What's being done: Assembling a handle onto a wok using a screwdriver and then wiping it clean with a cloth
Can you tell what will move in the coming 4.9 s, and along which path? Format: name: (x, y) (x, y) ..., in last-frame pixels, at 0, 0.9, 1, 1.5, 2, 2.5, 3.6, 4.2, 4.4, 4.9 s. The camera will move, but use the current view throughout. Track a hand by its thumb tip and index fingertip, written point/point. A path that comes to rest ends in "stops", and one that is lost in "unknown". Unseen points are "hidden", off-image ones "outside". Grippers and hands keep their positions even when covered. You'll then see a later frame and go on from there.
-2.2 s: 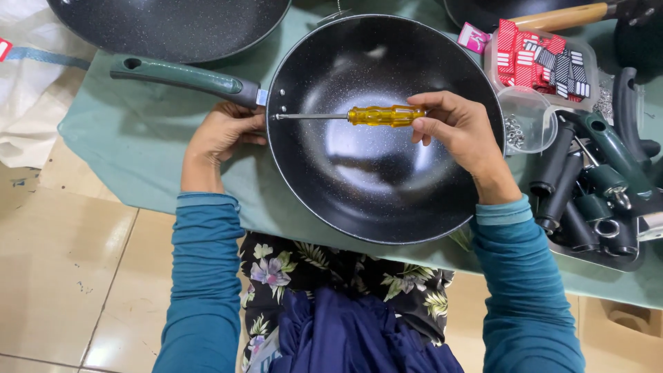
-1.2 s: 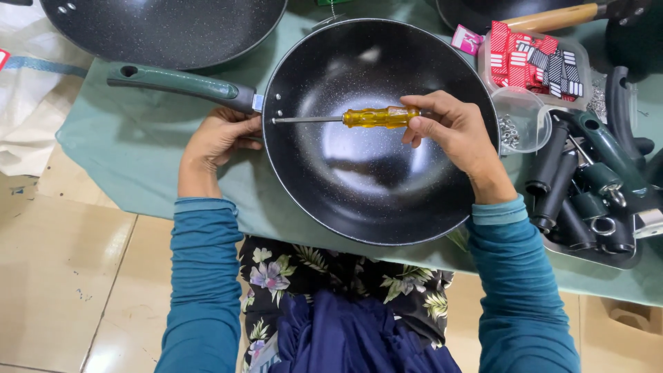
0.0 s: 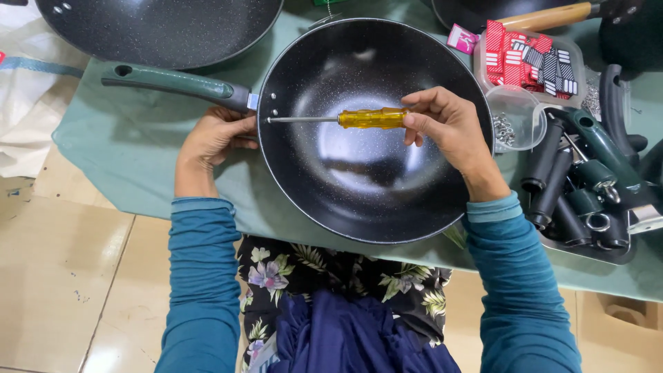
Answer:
right hand: (403, 120)/(405, 101) (405, 119)/(405, 99) (405, 118)/(404, 103) (400, 118)/(398, 103) (408, 110)/(407, 97) (411, 101)/(409, 85) (409, 102)/(406, 87) (402, 106)/(400, 90) (401, 110)/(402, 94) (400, 107)/(398, 101)

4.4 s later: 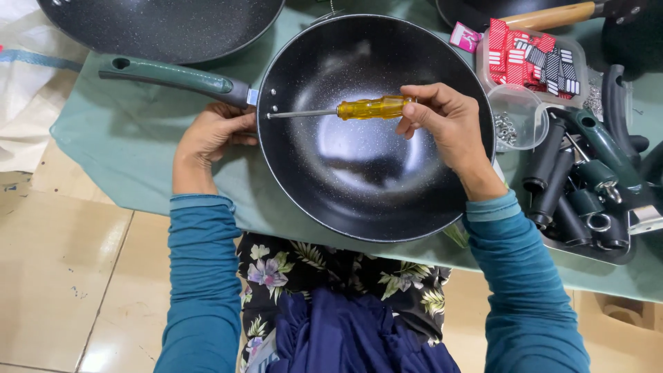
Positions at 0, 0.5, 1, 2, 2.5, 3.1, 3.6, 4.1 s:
black speckled wok with green handle: (376, 128) (375, 127) (373, 126) (371, 128) (371, 128) (371, 128) (370, 131) (369, 143)
yellow-handled screwdriver: (347, 110) (350, 113) (349, 113) (578, 249) (550, 225) (540, 228) stops
left hand: (265, 115)/(261, 116) (266, 114)/(260, 113) (265, 114)/(260, 116) (505, 292)/(520, 280) (521, 240)/(522, 218) (442, 274)/(451, 252) (337, 231)/(341, 211) (335, 238)/(333, 219)
right hand: (404, 107)/(405, 91) (404, 104)/(401, 97) (402, 101)/(398, 95) (582, 298)/(594, 295) (510, 246)/(530, 246) (496, 233)/(512, 225) (488, 150)/(500, 135) (480, 161)/(485, 136)

